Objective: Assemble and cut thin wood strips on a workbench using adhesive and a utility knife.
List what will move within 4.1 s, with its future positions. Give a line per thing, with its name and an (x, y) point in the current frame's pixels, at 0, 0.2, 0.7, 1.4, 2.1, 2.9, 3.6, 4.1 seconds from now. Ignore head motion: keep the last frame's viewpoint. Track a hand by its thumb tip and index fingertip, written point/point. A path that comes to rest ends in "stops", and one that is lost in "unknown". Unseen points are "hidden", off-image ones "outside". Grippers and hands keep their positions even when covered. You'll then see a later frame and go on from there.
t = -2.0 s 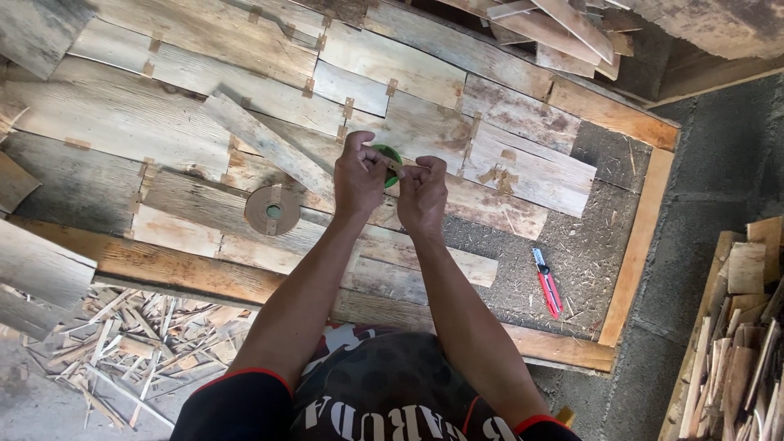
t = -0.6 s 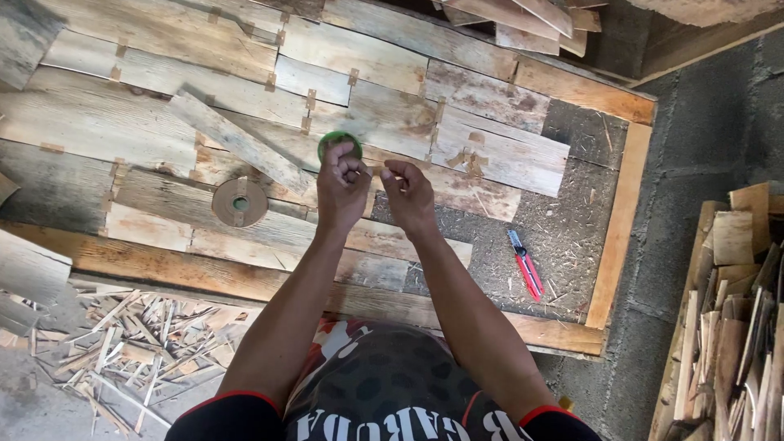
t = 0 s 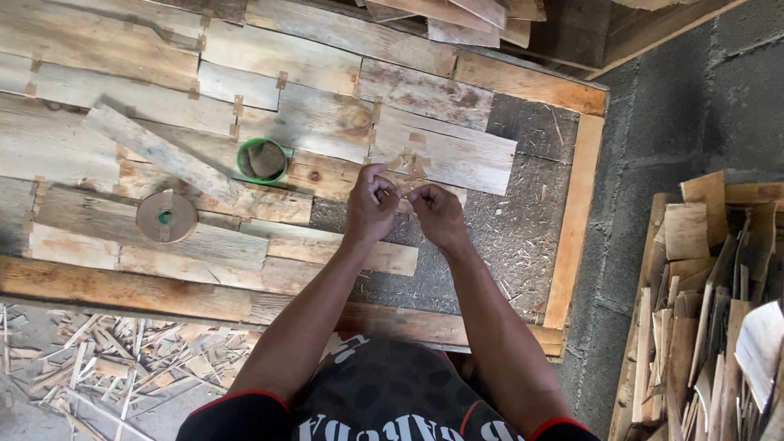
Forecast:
short brown paper tape piece: (405, 191) (439, 167) (477, 104) (468, 97) (467, 98) (472, 99) stops
left hand: (401, 192)/(386, 167) (437, 170)/(421, 147) (463, 132)/(462, 108) (469, 126)/(464, 99) (471, 125)/(465, 100) (471, 125)/(464, 101) (470, 122)/(465, 99) (474, 121)/(468, 80)
right hand: (411, 196)/(410, 201) (454, 171)/(451, 175) (493, 94)/(489, 98) (474, 88)/(478, 93) (473, 87)/(483, 90) (477, 91)/(487, 91) stops

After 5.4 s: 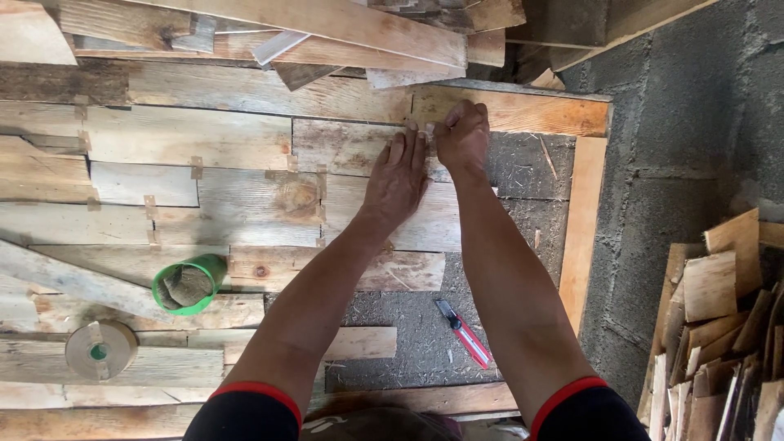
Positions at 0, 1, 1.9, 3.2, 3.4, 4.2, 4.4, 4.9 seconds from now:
short brown paper tape piece: hidden hidden hidden hidden hidden (337, 274) (284, 313) (199, 355)
left hand: (429, 178)/(420, 133) (428, 176)/(422, 135) (428, 189)/(413, 149) (282, 402)/(283, 402) (269, 406)/(271, 406) (239, 431)/(243, 431) (242, 412)/(247, 403) (191, 358)/(189, 350)
right hand: (437, 126)/(452, 125) (436, 123)/(450, 124) (449, 115)/(461, 114) (426, 314)/(430, 301) (380, 305)/(371, 282) (326, 275)/(327, 273) (293, 311)/(283, 311) (221, 359)/(204, 349)

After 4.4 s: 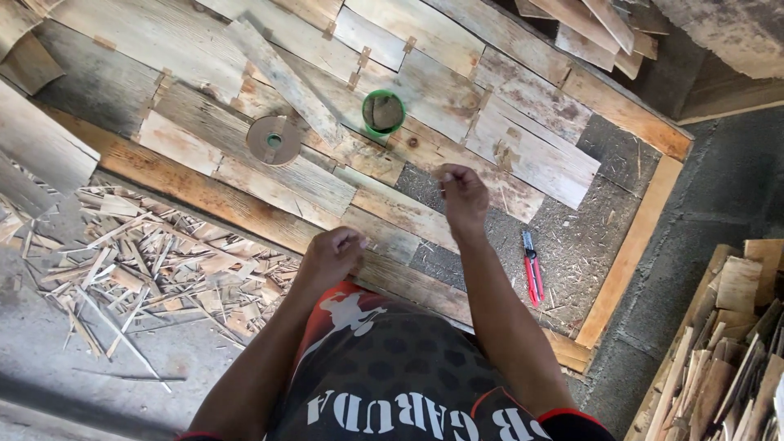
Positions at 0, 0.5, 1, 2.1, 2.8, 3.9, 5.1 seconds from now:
short brown paper tape piece: (439, 174) (374, 168) (368, 145) (378, 114) (383, 124) (379, 109) (367, 105)
left hand: (364, 243)/(361, 244) (369, 166)/(368, 161) (359, 142)/(358, 129) (369, 111)/(350, 91) (374, 112)/(354, 99) (364, 91)/(345, 81) (367, 100)/(355, 87)
right hand: (446, 176)/(441, 171) (389, 178)/(380, 165) (375, 152)/(374, 150) (382, 116)/(402, 114) (395, 128)/(406, 125) (391, 115)/(405, 116) (390, 141)/(390, 102)

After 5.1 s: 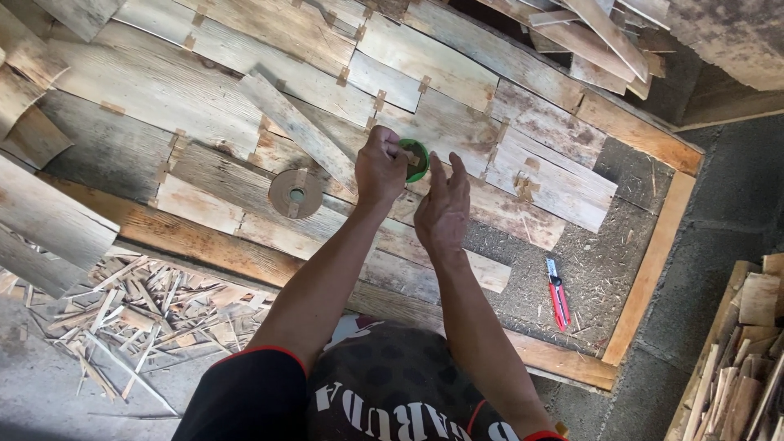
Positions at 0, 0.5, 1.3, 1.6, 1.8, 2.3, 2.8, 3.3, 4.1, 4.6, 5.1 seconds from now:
short brown paper tape piece: (409, 157) (411, 158) (431, 171) (455, 166) (479, 167) (512, 103) (505, 81) (500, 83) stops
left hand: (409, 151)/(398, 140) (401, 150)/(390, 130) (428, 167)/(415, 150) (448, 161)/(435, 146) (475, 160)/(457, 142) (480, 138)/(477, 111) (479, 135)/(481, 94) (494, 138)/(492, 89) (494, 134)/(491, 90) (496, 137)/(491, 89) (497, 142)/(491, 88)
right hand: (435, 193)/(436, 156) (418, 201)/(425, 157) (439, 171)/(434, 171) (460, 169)/(457, 169) (488, 161)/(484, 162) (518, 103)/(519, 103) (504, 78)/(506, 79) (501, 77)/(504, 80) (500, 79)/(509, 72) (491, 80)/(508, 72) (493, 79)/(512, 57)

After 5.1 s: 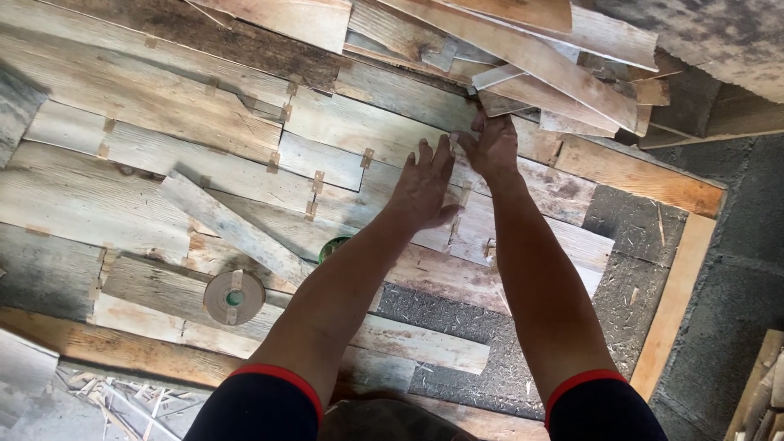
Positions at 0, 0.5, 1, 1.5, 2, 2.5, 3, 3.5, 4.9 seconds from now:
left hand: (459, 213)/(447, 153) (467, 216)/(448, 157) (464, 217)/(449, 159) (459, 217)/(449, 158) (454, 219)/(445, 160) (451, 189)/(445, 142) (372, 329)/(358, 292) (292, 421)/(279, 415) (273, 293)/(274, 295)
right hand: (450, 137)/(470, 109) (452, 142)/(471, 114) (452, 128)/(475, 119) (452, 126)/(474, 121) (450, 153)/(469, 117) (444, 344)/(452, 333) (443, 396)/(450, 388) (481, 380)/(495, 367) (486, 390)/(516, 380)

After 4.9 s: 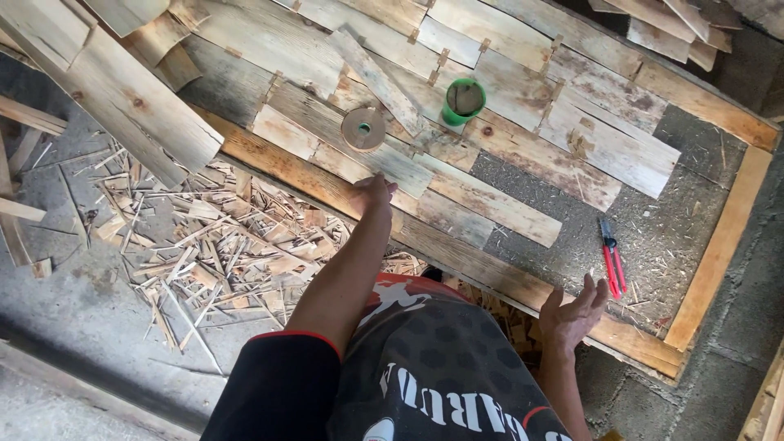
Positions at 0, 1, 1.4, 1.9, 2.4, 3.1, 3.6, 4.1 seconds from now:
red utility knife: (611, 258) (611, 258) (611, 258) (611, 258) (611, 258) (611, 258) (601, 276) (620, 273)
long grey-brown grained wood strip: (350, 138) (281, 102) (267, 110) (274, 128) stops
roll of brown paper tape: (363, 129) (331, 105) (320, 114) (323, 130) stops
left hand: (378, 171)/(375, 178) (329, 151)/(313, 161) (304, 162)/(304, 165) (365, 237)/(362, 225) (420, 232)/(413, 203) (461, 207)/(458, 173) (455, 221)/(451, 185) (383, 294)/(379, 296)
right hand: (558, 290)/(591, 275) (497, 266)/(514, 251) (498, 260)/(519, 233) (502, 256)/(520, 225) (524, 268)/(557, 245) (590, 312)/(631, 298) (598, 304)/(617, 288) (623, 309)/(637, 284)

